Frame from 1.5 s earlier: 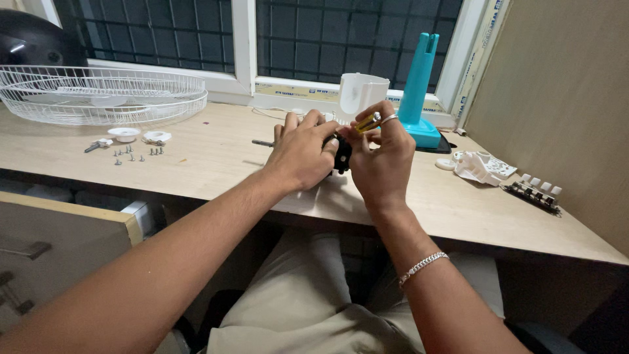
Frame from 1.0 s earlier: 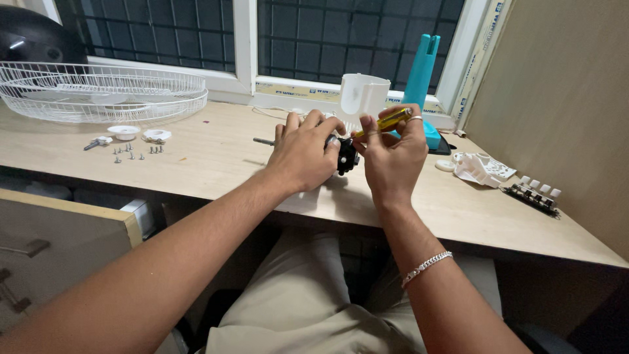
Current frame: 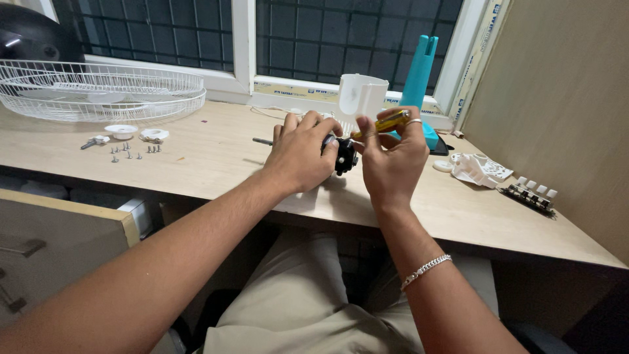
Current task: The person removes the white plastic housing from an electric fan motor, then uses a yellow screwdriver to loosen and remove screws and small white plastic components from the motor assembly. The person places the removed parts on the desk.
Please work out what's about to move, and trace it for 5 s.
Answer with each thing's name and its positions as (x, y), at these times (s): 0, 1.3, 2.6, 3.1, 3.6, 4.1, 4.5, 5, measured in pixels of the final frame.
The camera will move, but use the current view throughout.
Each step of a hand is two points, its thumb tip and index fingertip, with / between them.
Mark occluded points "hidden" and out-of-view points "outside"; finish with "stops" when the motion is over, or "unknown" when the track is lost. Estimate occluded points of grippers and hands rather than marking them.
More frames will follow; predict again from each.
electric fan motor: (332, 154) (313, 158) (308, 149) (306, 150) (305, 150) (316, 152) (320, 152) (305, 147)
yellow screwdriver: (378, 125) (344, 120) (363, 138) (341, 155) (341, 155) (356, 145) stops
white plastic shaft with black gearbox cover: hidden (332, 155) (297, 148) stops
left hand: (332, 149)/(336, 134) (302, 147)/(325, 112) (292, 137)/(304, 129) (291, 117)/(295, 124) (282, 111)/(286, 117) (321, 125)/(323, 121) (333, 128)/(326, 130) (314, 94)/(304, 96)
right hand: (361, 115)/(379, 119) (326, 144)/(324, 136) (336, 141)/(332, 137) (320, 156)/(318, 148) (323, 158)/(321, 148) (330, 138)/(334, 132) (328, 135)/(343, 120) (326, 132)/(327, 134)

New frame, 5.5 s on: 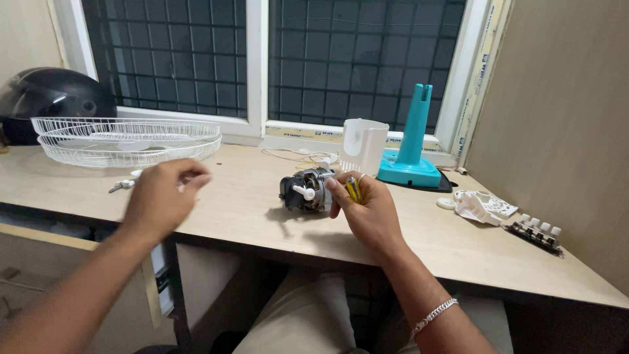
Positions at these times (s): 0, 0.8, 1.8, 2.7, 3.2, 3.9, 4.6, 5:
yellow screwdriver: (354, 191) (351, 195) (346, 198) (342, 200) (339, 205) (341, 205) (336, 210) (342, 195)
white plastic shaft with black gearbox cover: (300, 190) (302, 191) (313, 194) stops
left hand: (208, 180)/(209, 178) (166, 204)/(161, 203) (308, 203)/(311, 188) (310, 198)/(312, 189) (308, 197)/(310, 190) (306, 198)/(307, 193) (308, 202)/(311, 192) (309, 203)/(311, 194)
right hand: (330, 183)/(328, 192) (326, 189)/(326, 196) (319, 197)/(326, 194) (316, 197)/(322, 195) (313, 202)/(314, 190) (314, 198)/(322, 183) (321, 217)/(321, 195) (324, 197)/(325, 203)

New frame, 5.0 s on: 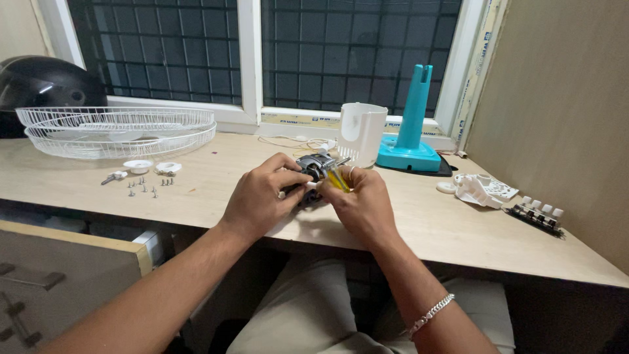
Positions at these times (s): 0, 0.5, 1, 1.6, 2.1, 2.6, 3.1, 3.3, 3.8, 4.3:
yellow screwdriver: (339, 181) (333, 180) (340, 178) (326, 189) (324, 189) (339, 179) (358, 174) (377, 170) stops
white plastic shaft with black gearbox cover: (311, 181) (309, 185) (314, 181) (327, 180) (327, 180) (317, 181) (322, 178) (335, 171) (332, 169) (326, 174)
left hand: (305, 190)/(307, 181) (306, 192)/(309, 181) (316, 214)/(309, 168) (310, 206)/(312, 168) (305, 203)/(310, 169) (308, 206)/(311, 170) (304, 202)/(308, 169) (301, 200)/(303, 165) (337, 203)/(335, 155) (338, 205)/(330, 151)
right hand: (320, 183)/(322, 189) (315, 186)/(317, 192) (327, 181)/(330, 185) (302, 197)/(329, 176) (305, 198)/(330, 178) (320, 173)/(330, 180) (343, 164)/(337, 180) (362, 159)/(350, 175) (360, 161)/(346, 175) (353, 163)/(343, 178)

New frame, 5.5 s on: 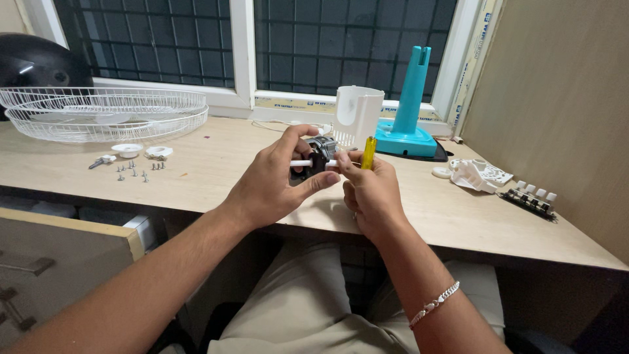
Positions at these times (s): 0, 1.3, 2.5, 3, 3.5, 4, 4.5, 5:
yellow screwdriver: (369, 154) (371, 156) (404, 157) (436, 165) (419, 170) (410, 171) stops
white plastic shaft with black gearbox cover: (317, 162) (322, 159) (367, 159) (418, 180) (409, 175) hidden hidden hidden
left hand: (338, 182)/(318, 137) (324, 157)/(321, 156) (278, 159)/(271, 130) (288, 160)/(286, 148) (293, 163)/(288, 152) stops
right hand: (342, 152)/(337, 158) (331, 160)/(335, 144) (377, 150)/(380, 159) (425, 175)/(428, 168) (410, 180)/(421, 166) (399, 180)/(412, 167) (399, 181)/(412, 173) (395, 184)/(407, 175)

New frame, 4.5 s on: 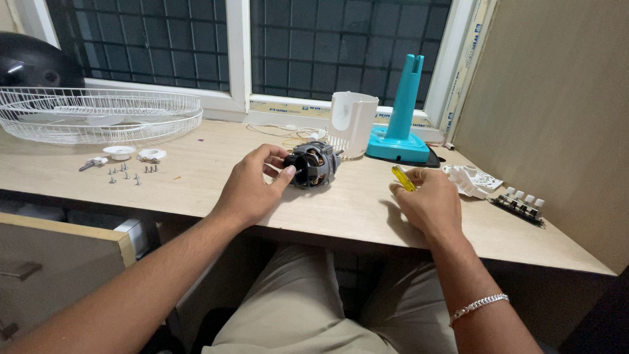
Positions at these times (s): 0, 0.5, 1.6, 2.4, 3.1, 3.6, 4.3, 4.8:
yellow screwdriver: (404, 179) (401, 181) (389, 191) stops
left hand: (289, 172)/(284, 160) (291, 170)/(285, 160) (269, 171)/(271, 163) (283, 174)/(285, 164) (299, 187)/(297, 185) (299, 183)/(295, 185) (282, 179)/(289, 156) (291, 181)/(289, 165)
right hand: (393, 188)/(406, 180) (390, 191)/(401, 183) (379, 199)/(389, 189) stops

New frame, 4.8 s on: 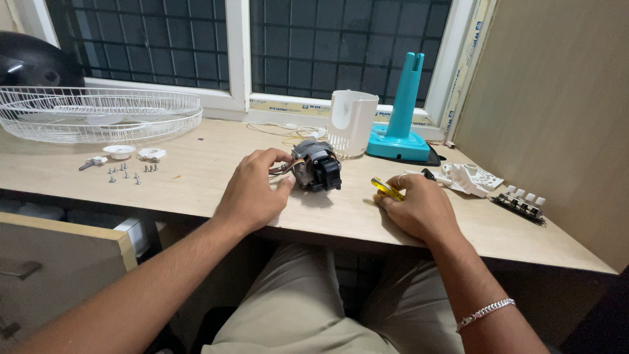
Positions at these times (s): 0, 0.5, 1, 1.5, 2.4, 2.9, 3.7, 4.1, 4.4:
yellow screwdriver: (387, 190) (388, 188) (389, 188) (391, 184) (380, 159) (374, 162) (344, 178) (343, 179) (367, 160)
left hand: (289, 180)/(288, 163) (287, 187)/(278, 158) (279, 192)/(275, 159) (293, 179)/(292, 154) (317, 178)/(329, 152) (309, 171)/(320, 145) stops
right hand: (380, 199)/(388, 187) (375, 194)/(390, 186) (373, 191)/(389, 186) (375, 184)/(390, 185) (381, 149)/(383, 152) (371, 163)/(374, 156) (340, 177)/(346, 180) (340, 178)/(346, 179) (367, 152)/(366, 166)

